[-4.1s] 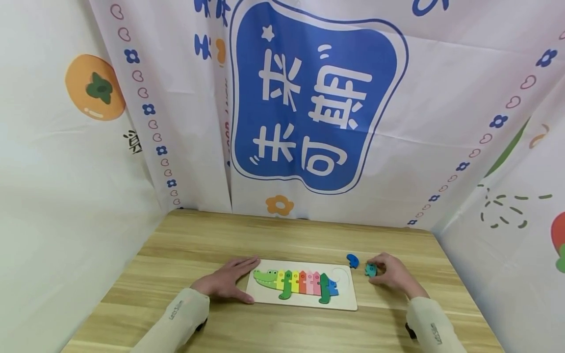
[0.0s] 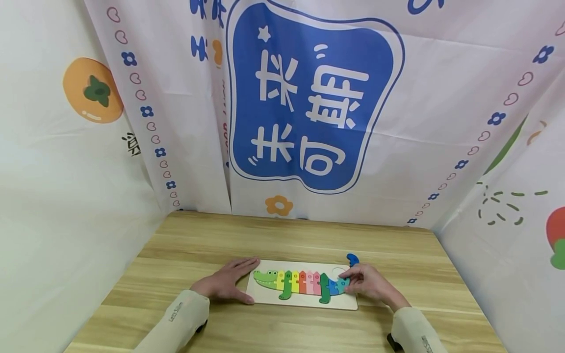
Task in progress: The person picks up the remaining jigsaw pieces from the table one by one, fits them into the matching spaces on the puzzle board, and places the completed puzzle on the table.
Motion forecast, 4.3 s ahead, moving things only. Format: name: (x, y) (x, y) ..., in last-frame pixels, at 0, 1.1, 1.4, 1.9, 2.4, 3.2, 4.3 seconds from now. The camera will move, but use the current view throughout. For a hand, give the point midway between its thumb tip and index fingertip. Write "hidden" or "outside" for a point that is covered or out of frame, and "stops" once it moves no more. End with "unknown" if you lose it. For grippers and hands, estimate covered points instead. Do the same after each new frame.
right hand: (334, 284) (333, 284) (335, 281) (348, 256) (345, 260) (349, 251) (345, 250)

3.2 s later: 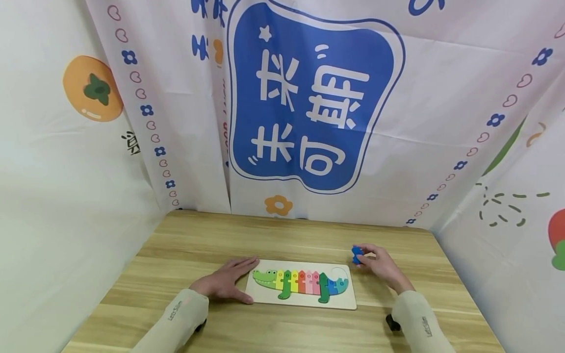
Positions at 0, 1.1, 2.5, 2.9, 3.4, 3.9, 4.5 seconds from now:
dark blue tail-tip jigsaw piece: (357, 254) (351, 251) (339, 271) stops
right hand: (348, 251) (345, 250) (333, 269) stops

